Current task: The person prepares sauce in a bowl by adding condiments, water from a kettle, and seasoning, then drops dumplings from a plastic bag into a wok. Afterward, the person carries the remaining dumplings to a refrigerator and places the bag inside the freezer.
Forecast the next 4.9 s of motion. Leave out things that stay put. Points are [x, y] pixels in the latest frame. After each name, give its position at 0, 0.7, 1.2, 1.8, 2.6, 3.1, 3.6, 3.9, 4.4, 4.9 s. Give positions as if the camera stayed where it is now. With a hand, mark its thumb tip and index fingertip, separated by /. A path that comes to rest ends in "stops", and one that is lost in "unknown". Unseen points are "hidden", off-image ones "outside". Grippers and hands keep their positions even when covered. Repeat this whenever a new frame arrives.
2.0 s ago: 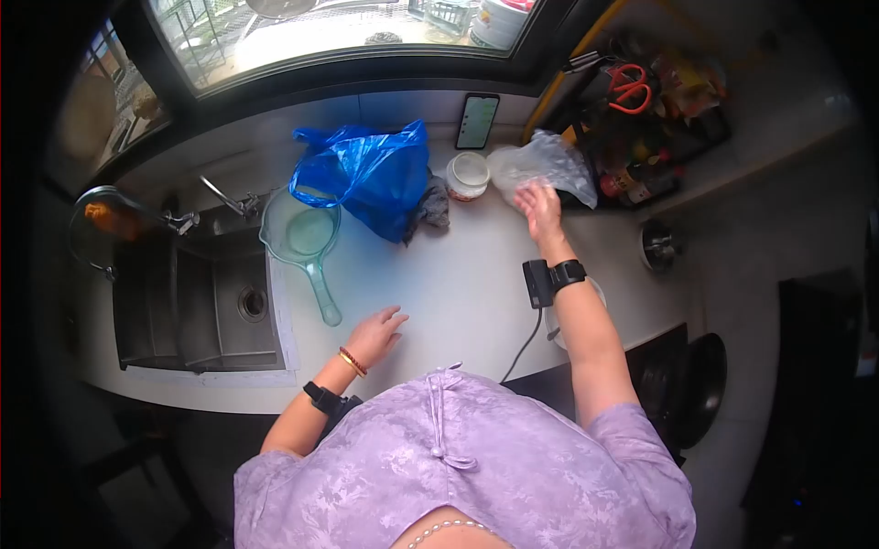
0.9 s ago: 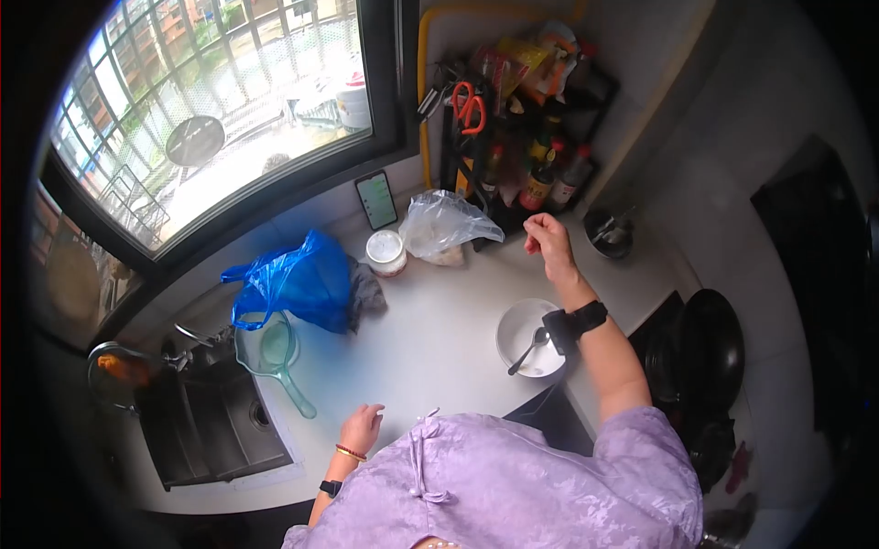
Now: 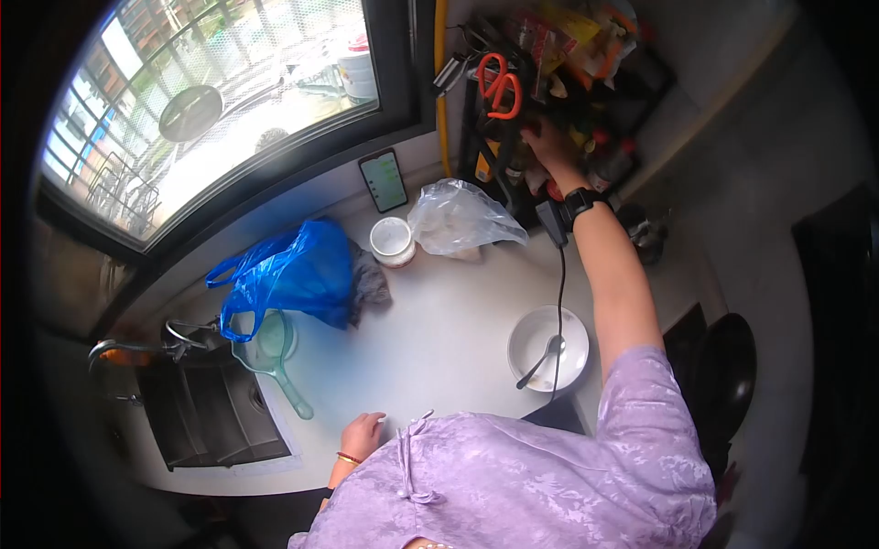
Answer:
clear bottle of pale liquid with red cap: [516, 159] [550, 208] [481, 369] [538, 198] [520, 165] stops
dark soy sauce bottle with yellow label and red cap: [570, 174] [570, 174] [570, 174] [570, 174] [570, 174] [574, 184] [536, 280] [475, 372] [466, 397] [468, 396]
left hand: [381, 425]/[383, 418] [380, 409]/[382, 401] [432, 402]/[426, 362] [373, 416]/[372, 400] [394, 399]/[395, 384] [391, 415]/[393, 401] [407, 408]/[397, 371] [457, 425]/[451, 360] [444, 432]/[446, 395] [444, 425]/[447, 394]
right hand: [523, 133]/[535, 115] [575, 181]/[587, 184] [528, 330]/[532, 333] [545, 171]/[557, 169] [596, 137]/[610, 129] [591, 171]/[602, 163] [563, 265]/[574, 264] [496, 412]/[504, 394] [516, 426]/[522, 412] [515, 422]/[522, 410]

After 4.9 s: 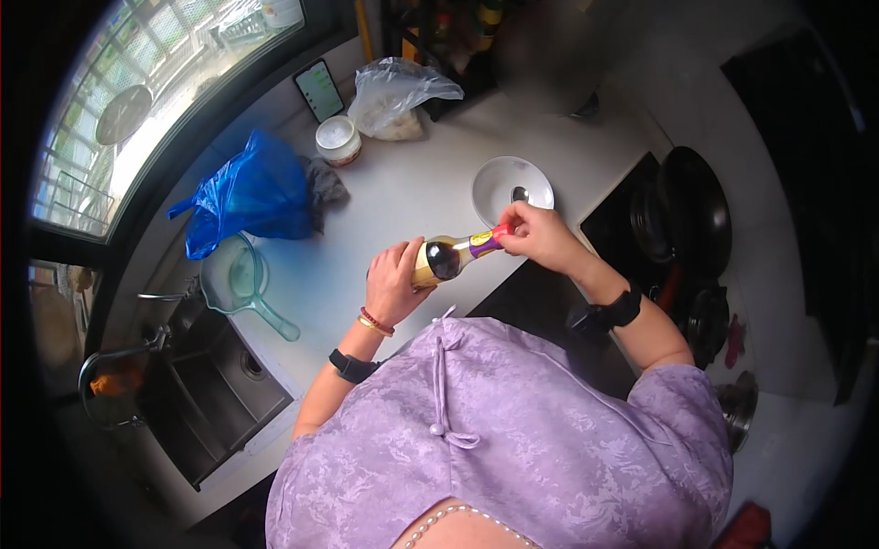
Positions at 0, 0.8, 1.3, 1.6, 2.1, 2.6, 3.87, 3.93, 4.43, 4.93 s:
dark soy sauce bottle with yellow label and red cap: [446, 257] [444, 262] [442, 261] [432, 253] [430, 243] [434, 238] stops
metal spoon: [518, 198] [518, 198] [518, 198] [518, 198] [522, 205] [544, 212] stops
left hand: [430, 285]/[423, 240] [426, 284]/[416, 243] [424, 285]/[418, 241] [427, 284]/[415, 237] [433, 277]/[424, 230] [439, 274]/[432, 226] stops
right hand: [500, 240]/[502, 229] [493, 243]/[494, 235] [484, 251]/[502, 243] [508, 240]/[511, 223] [511, 246]/[515, 238] [561, 240]/[565, 239] stops

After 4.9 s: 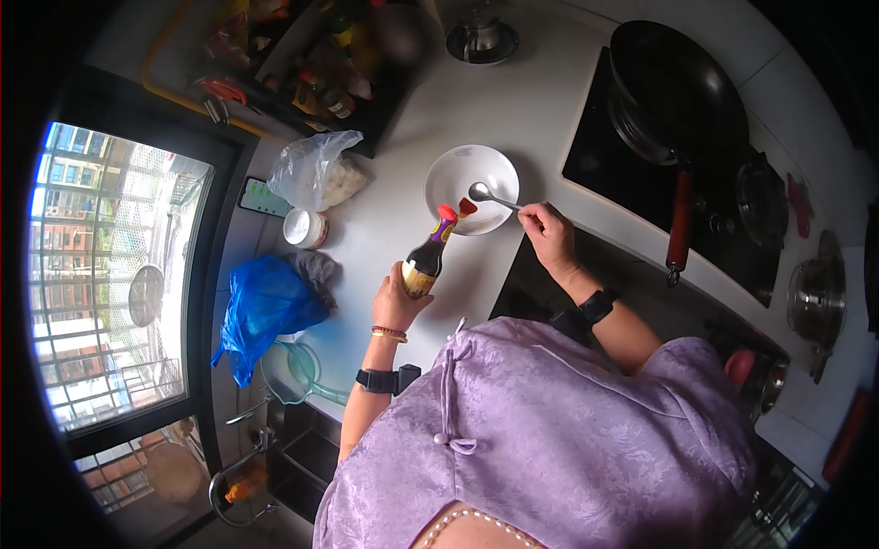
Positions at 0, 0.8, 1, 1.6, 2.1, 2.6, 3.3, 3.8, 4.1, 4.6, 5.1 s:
dark soy sauce bottle with yellow label and red cap: [426, 258] [426, 258] [423, 255] [418, 255] [414, 273] [404, 288] [389, 304] [374, 285] [360, 166] [359, 96] [351, 96]
left hand: [430, 299]/[402, 264] [429, 299]/[403, 263] [430, 296]/[401, 261] [430, 295]/[395, 258] [427, 310]/[386, 273] [425, 311]/[381, 285] [406, 316]/[369, 296] [394, 306]/[347, 285] [387, 343]/[383, 335] [380, 346]/[383, 343] [375, 344]/[382, 344]

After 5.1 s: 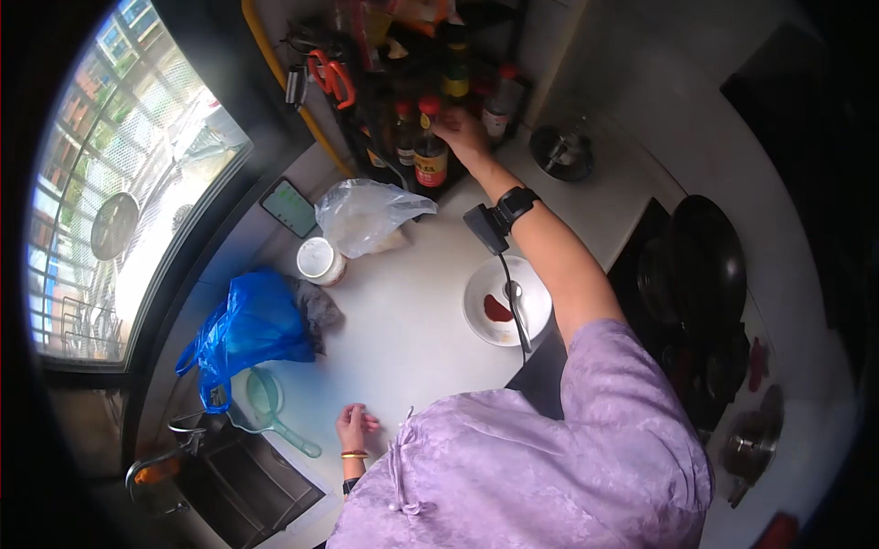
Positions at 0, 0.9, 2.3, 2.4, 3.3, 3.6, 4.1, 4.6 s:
white bowl: [505, 301] [507, 300] [479, 270] stops
small stainless steel kettle: [566, 150] hidden [564, 148] [565, 148] [740, 243] [768, 324] stops
right hand: [433, 125]/[441, 119] [542, 311]/[536, 316] [557, 151]/[554, 152] [565, 155]/[560, 156] [775, 263]/[766, 289] [788, 317]/[785, 342] [783, 324]/[780, 346] [780, 318]/[781, 342]

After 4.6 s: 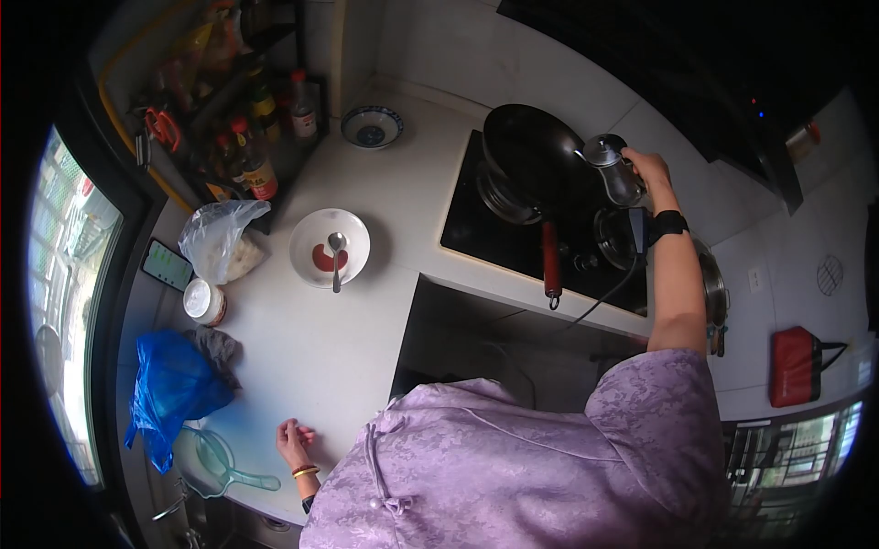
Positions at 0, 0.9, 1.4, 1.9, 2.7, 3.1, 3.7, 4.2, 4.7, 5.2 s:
small stainless steel kettle: [614, 170] [591, 135] [399, 232] [355, 249] [345, 246] [355, 235] [385, 122] [372, 109] [373, 111] [384, 115]
right hand: [625, 150]/[639, 170] [633, 144]/[630, 166] [438, 212]/[454, 233] [378, 235]/[411, 243] [368, 232]/[402, 236] [385, 220]/[407, 232] [415, 127]/[407, 149] [390, 106]/[384, 119] [383, 114]/[377, 125] [373, 200]/[373, 209]

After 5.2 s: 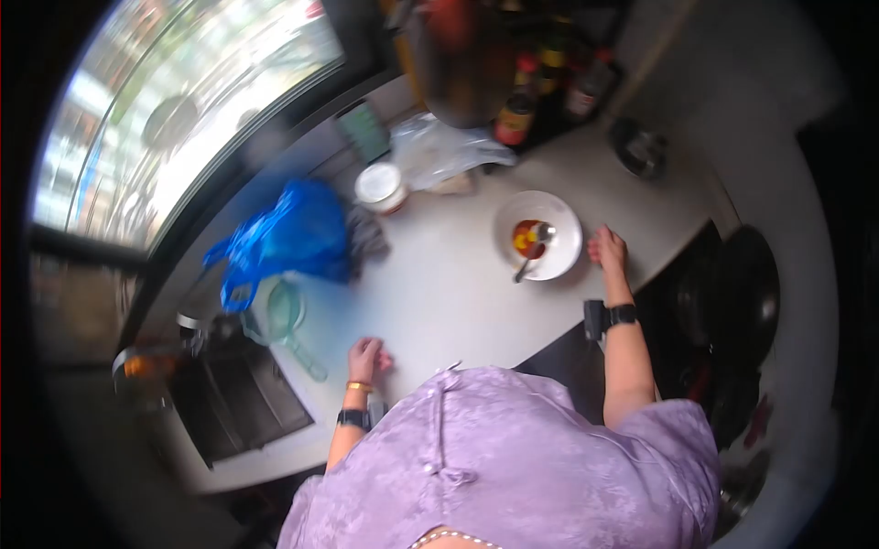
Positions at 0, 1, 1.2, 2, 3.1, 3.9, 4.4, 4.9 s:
clear plastic bag of dumplings: [442, 152] [448, 148] [451, 153] [429, 288] [358, 307] stops
metal spoon: [534, 251] [534, 251] [534, 251] [534, 251] [546, 244] [554, 255] [543, 239] [565, 244]
left hand: [377, 340]/[380, 342] [383, 348]/[388, 348] [380, 349]/[385, 347] [384, 356]/[362, 317] [321, 361]/[299, 335] [358, 371]/[355, 357] [364, 373]/[364, 360] [365, 378]/[366, 366]
right hand: [602, 223]/[594, 229] [468, 185]/[478, 139] [455, 182]/[460, 177] [391, 351]/[394, 336] [518, 284]/[519, 270] [572, 260]/[572, 258] [565, 251]/[562, 247] [586, 253]/[580, 249]

